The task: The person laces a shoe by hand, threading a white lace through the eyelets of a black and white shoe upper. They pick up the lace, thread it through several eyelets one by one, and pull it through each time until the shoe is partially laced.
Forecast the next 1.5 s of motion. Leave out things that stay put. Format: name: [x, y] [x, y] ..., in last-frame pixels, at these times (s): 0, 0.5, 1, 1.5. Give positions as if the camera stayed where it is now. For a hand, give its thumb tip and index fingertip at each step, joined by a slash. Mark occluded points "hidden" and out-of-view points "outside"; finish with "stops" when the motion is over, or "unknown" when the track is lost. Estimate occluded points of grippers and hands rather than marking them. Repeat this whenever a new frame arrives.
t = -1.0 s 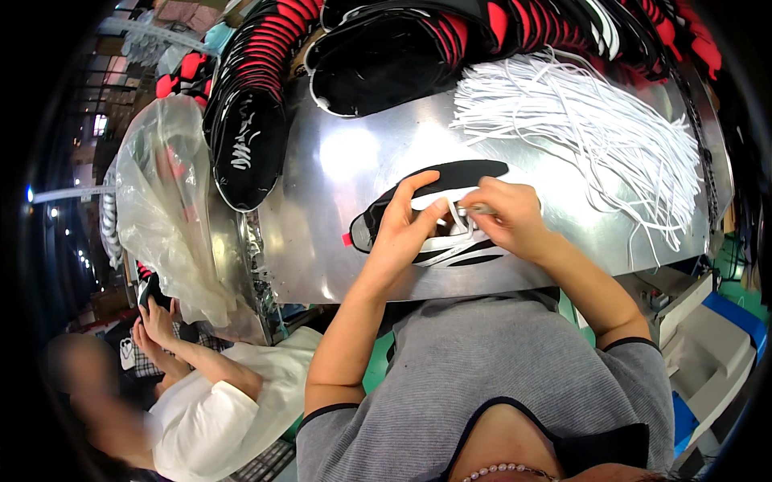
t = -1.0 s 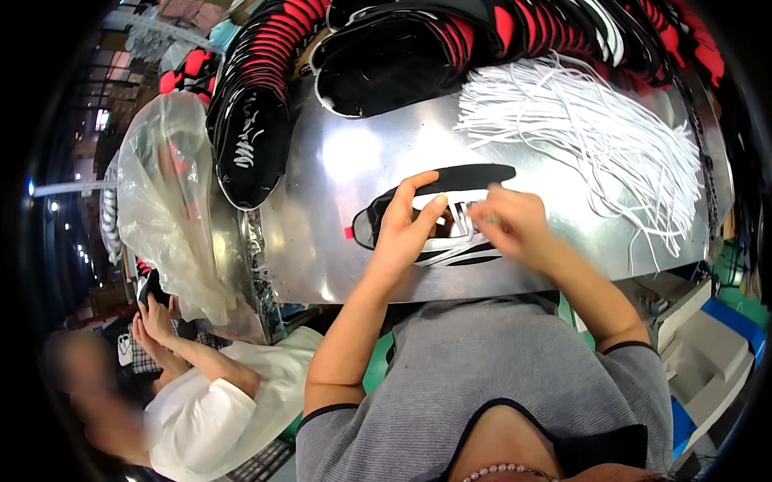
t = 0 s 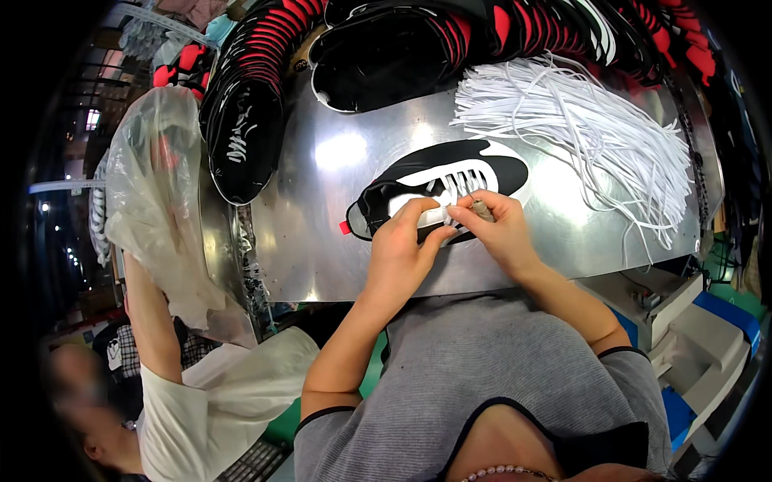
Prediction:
white shoelace: [461, 192] [462, 193] [466, 191] [472, 204]
left hand: [449, 224]/[436, 208] [449, 220]/[436, 207] [452, 225]/[448, 206] [417, 257]/[403, 236]
right hand: [452, 212]/[455, 213] [475, 229]/[483, 225] [498, 209]/[501, 201] [507, 167]/[502, 158]

